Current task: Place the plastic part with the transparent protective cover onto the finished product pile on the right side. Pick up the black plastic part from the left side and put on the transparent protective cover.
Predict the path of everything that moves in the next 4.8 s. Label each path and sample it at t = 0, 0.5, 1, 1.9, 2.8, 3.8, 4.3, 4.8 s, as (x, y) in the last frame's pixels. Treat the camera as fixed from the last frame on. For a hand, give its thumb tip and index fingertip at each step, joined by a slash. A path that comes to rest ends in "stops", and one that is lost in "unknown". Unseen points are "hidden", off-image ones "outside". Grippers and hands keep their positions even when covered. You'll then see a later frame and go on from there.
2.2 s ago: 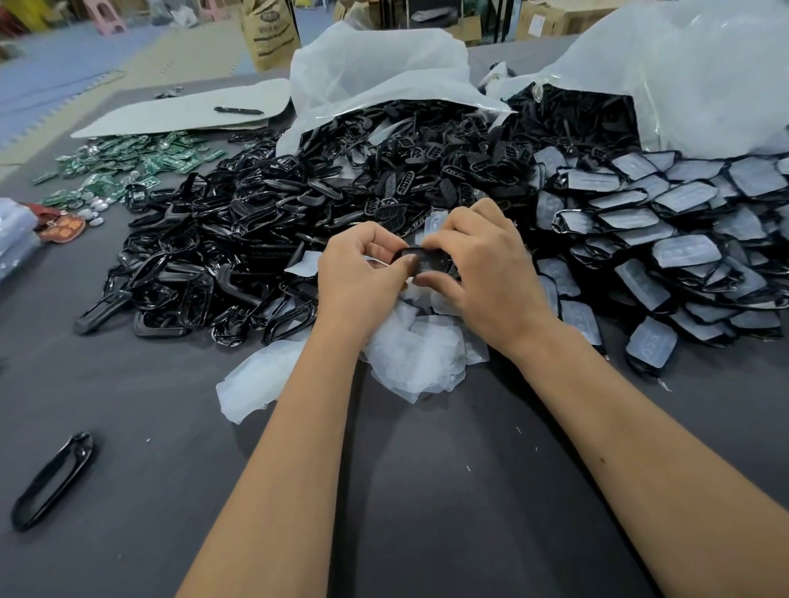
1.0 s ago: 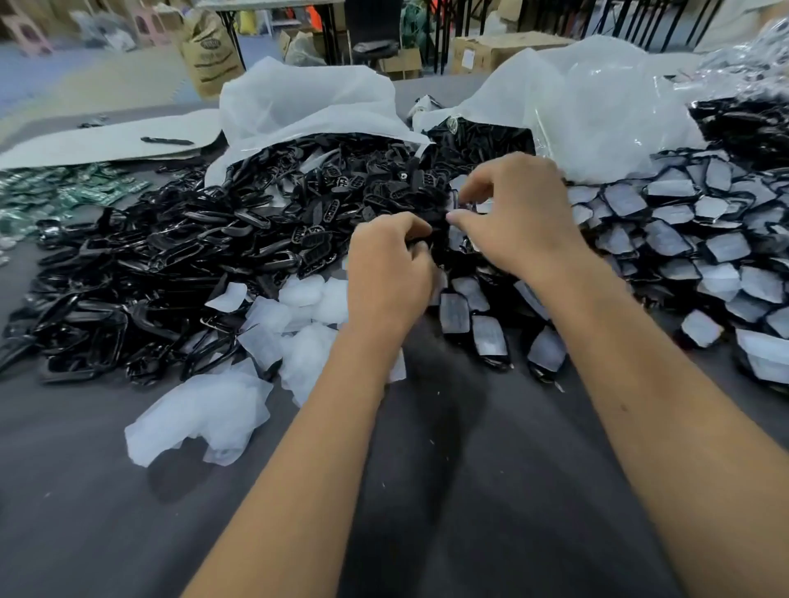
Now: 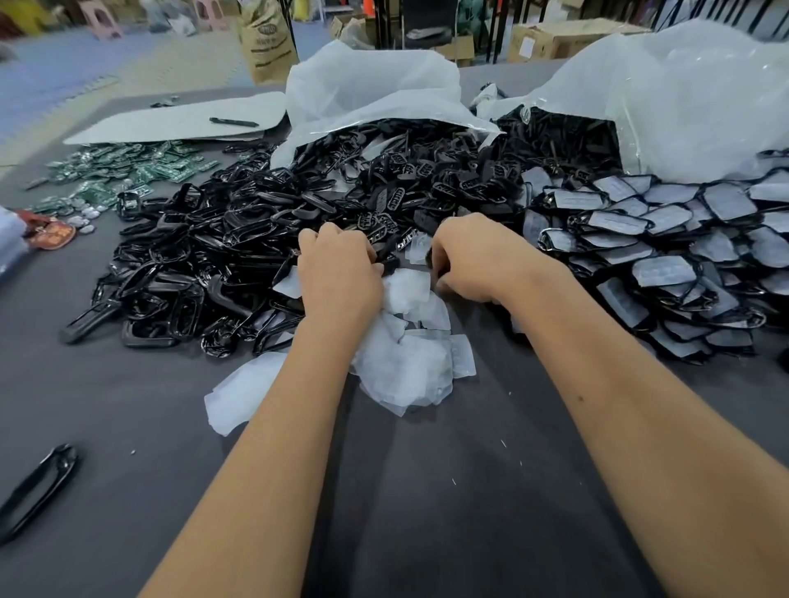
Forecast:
black plastic key fob shell: hidden (352, 237) (349, 236) (374, 242) (390, 251) stops
small black button insert: hidden (413, 257) (408, 249) (400, 245) (404, 247) (429, 242) (434, 236) (402, 249)
left hand: (376, 254)/(366, 252) (349, 259)/(344, 244) (343, 237)/(343, 219) (353, 249)/(351, 232) (363, 262)/(373, 244) stops
right hand: (448, 275)/(444, 269) (409, 235)/(415, 250) (416, 233)/(419, 250) (410, 250)/(416, 242) (403, 251)/(415, 241) (436, 242)/(446, 244) (441, 233)/(452, 239) (410, 247)/(415, 250)

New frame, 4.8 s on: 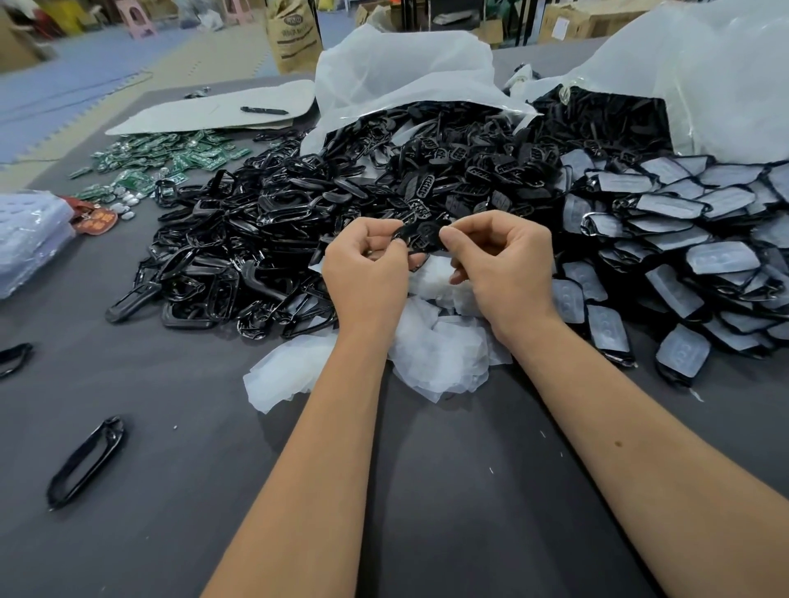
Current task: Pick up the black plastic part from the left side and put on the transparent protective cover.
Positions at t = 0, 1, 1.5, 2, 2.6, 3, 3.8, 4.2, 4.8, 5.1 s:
black plastic key fob shell: (422, 235) (423, 241) (427, 246) (430, 239) (418, 240) (397, 220) (403, 226) (407, 231) (417, 236) (420, 239)
small black button insert: (435, 234) (428, 241) (430, 247) (430, 240) (422, 240) (404, 222) (406, 226) (410, 231) (421, 235) hidden
translucent protective cover: hidden hidden hidden hidden hidden hidden (418, 298) (433, 263) (461, 227) (451, 228)
left hand: (393, 249)/(401, 232) (390, 253)/(405, 226) (418, 247)/(415, 229) (416, 243)/(413, 230) (409, 248)/(411, 227) (390, 235)/(383, 216) (396, 235)/(390, 218) (399, 242)/(394, 225) (402, 254)/(406, 228) (405, 253)/(410, 226)
right hand: (444, 232)/(449, 235) (442, 229)/(444, 237) (437, 235)/(444, 242) (437, 239)/(447, 239) (437, 244)/(466, 237) (416, 394)/(409, 338) (430, 295)/(427, 292) (434, 271)/(426, 247) (451, 239)/(450, 244) (458, 234)/(456, 230)

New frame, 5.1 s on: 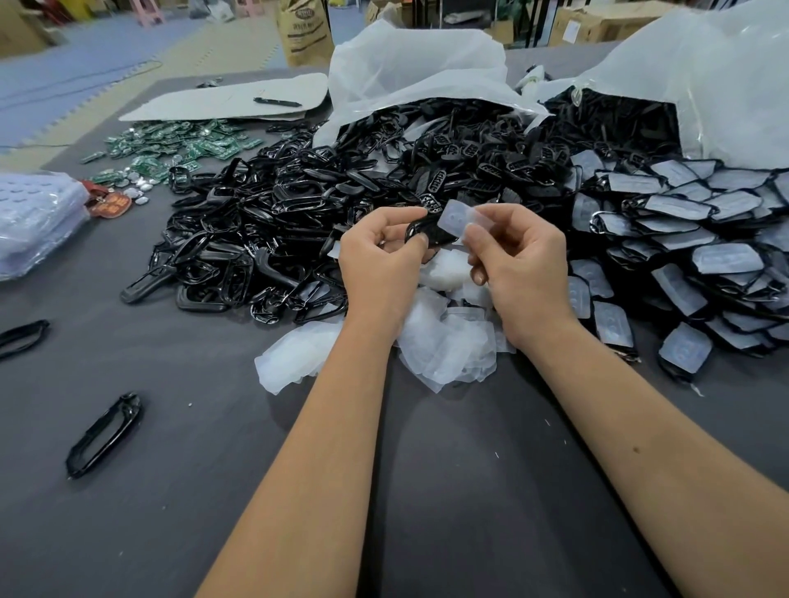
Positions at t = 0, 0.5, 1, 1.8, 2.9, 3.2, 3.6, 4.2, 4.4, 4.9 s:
black plastic key fob shell: (433, 231) (445, 235) (454, 233) (452, 235) (454, 237) (449, 242) (436, 235) (435, 223) (438, 227) (435, 229)
translucent protective cover: (464, 221) (452, 237) (457, 231) (453, 235) (456, 238) (450, 242) (435, 231) hidden hidden hidden
left hand: (417, 245)/(424, 218) (426, 244)/(434, 218) (422, 243)/(441, 221) (440, 241)/(440, 224) (443, 245)/(441, 229) (442, 247)/(440, 230) (417, 234)/(421, 229) (418, 217)/(426, 223) (420, 218)/(433, 224) (419, 220)/(432, 231)
right hand: (470, 227)/(469, 224) (468, 223)/(476, 234) (476, 213)/(481, 231) (473, 219)/(478, 237) (456, 231)/(462, 236) (465, 230)/(461, 232) (441, 247)/(441, 221) (454, 238)/(442, 223) (454, 243)/(454, 215) (454, 249)/(451, 220)

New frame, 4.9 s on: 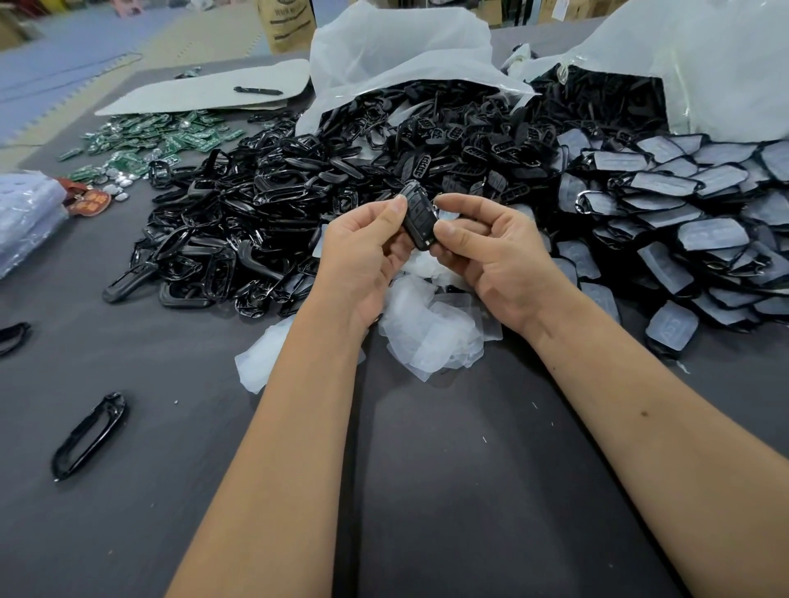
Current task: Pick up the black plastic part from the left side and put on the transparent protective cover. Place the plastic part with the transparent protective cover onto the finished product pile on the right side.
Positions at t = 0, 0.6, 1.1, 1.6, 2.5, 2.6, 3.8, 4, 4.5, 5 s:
black plastic key fob shell: (419, 215) (460, 199) (669, 128) (670, 168) (670, 176) stops
black plastic key fob shell: hidden hidden hidden hidden hidden (378, 202) (399, 209) (397, 212) (397, 215) (412, 229)
small black button insert: hidden hidden hidden hidden (441, 215) (432, 210) (445, 213) (433, 208) (423, 219) (420, 226)
left hand: (403, 205)/(415, 217) (443, 188)/(457, 195) (642, 124)/(642, 117) (667, 156)/(669, 165) (376, 211)/(379, 211) (372, 213)/(368, 199) (368, 206)/(386, 215) (365, 206)/(383, 217) (387, 225)/(381, 198) (400, 234)/(400, 200)
right hand: (438, 234)/(435, 205) (483, 202)/(485, 172) (700, 137)/(706, 102) (701, 175)/(657, 167) (457, 223)/(446, 217) (431, 227)/(429, 214) (430, 234)/(453, 222) (434, 216)/(439, 201) (434, 222)/(440, 219) (431, 226)/(439, 223)

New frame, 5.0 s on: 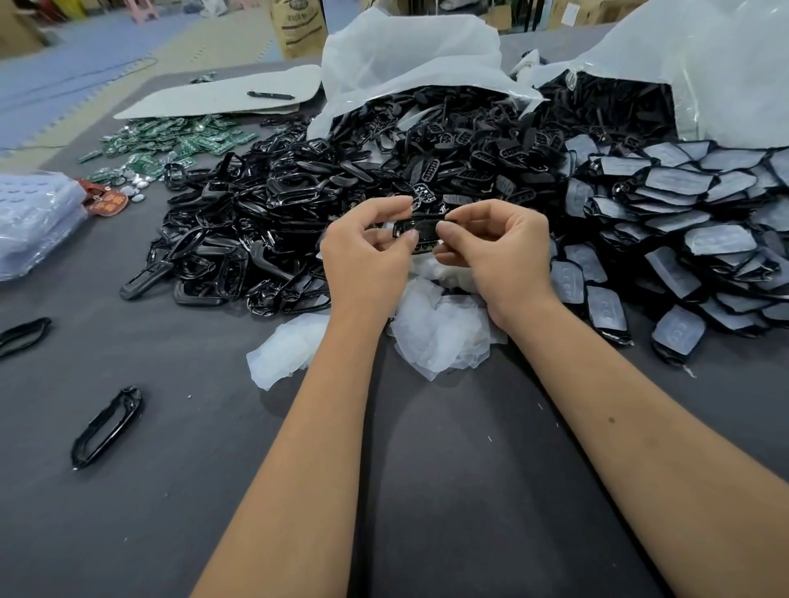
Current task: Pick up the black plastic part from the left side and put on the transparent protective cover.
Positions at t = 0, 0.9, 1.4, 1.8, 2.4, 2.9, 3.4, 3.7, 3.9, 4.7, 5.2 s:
black plastic key fob shell: (420, 232) (433, 227) (425, 228) (365, 199) (378, 199) (382, 201) (389, 203) (407, 215) (414, 227) (413, 226) (419, 228)
small black button insert: (428, 229) (431, 228) (426, 230) (372, 198) (384, 198) (389, 199) (395, 202) (413, 213) (420, 226) (419, 225) (424, 230)
translucent protective cover: hidden hidden hidden (386, 299) (389, 292) (443, 251) (496, 211) (464, 224) (461, 223) (469, 225) (444, 220)
black plastic oval frame: hidden hidden hidden (382, 305) (384, 311) (431, 244) (459, 251) stops
left hand: (408, 236)/(409, 204) (410, 233)/(417, 218) (414, 242)/(413, 224) (361, 218)/(352, 205) (369, 218)/(354, 206) (375, 217)/(362, 206) (381, 221)/(369, 212) (399, 229)/(390, 223) (405, 239)/(397, 230) (394, 241)/(406, 219) (406, 240)/(417, 217)
right hand: (439, 229)/(447, 226) (439, 230)/(457, 218) (432, 232)/(454, 231) (393, 329)/(414, 295) (362, 315)/(379, 283) (448, 239)/(453, 242) (481, 205)/(469, 205) (460, 226)/(460, 203) (457, 234)/(461, 204) (467, 215)/(484, 232) (454, 224)/(463, 220)

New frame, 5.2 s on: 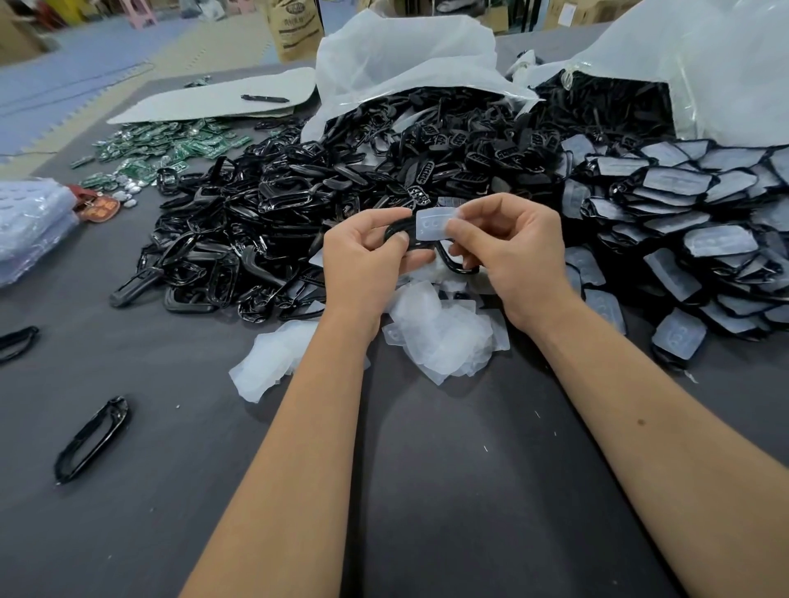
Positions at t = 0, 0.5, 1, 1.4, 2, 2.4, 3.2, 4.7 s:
translucent protective cover: (438, 223) (443, 214) (430, 234) stops
left hand: (400, 243)/(410, 220) (399, 246)/(414, 222) (397, 248)/(426, 224) (401, 245)/(432, 225) (406, 246)/(425, 220) (413, 238)/(428, 221) (421, 235)/(426, 221) (423, 238)/(430, 225)
right hand: (448, 227)/(457, 223) (459, 206)/(459, 216) (440, 232)/(445, 225) (436, 231)/(451, 222) (438, 228)/(450, 236) (440, 226)/(451, 236) (438, 223)/(450, 231) (442, 220)/(453, 235)

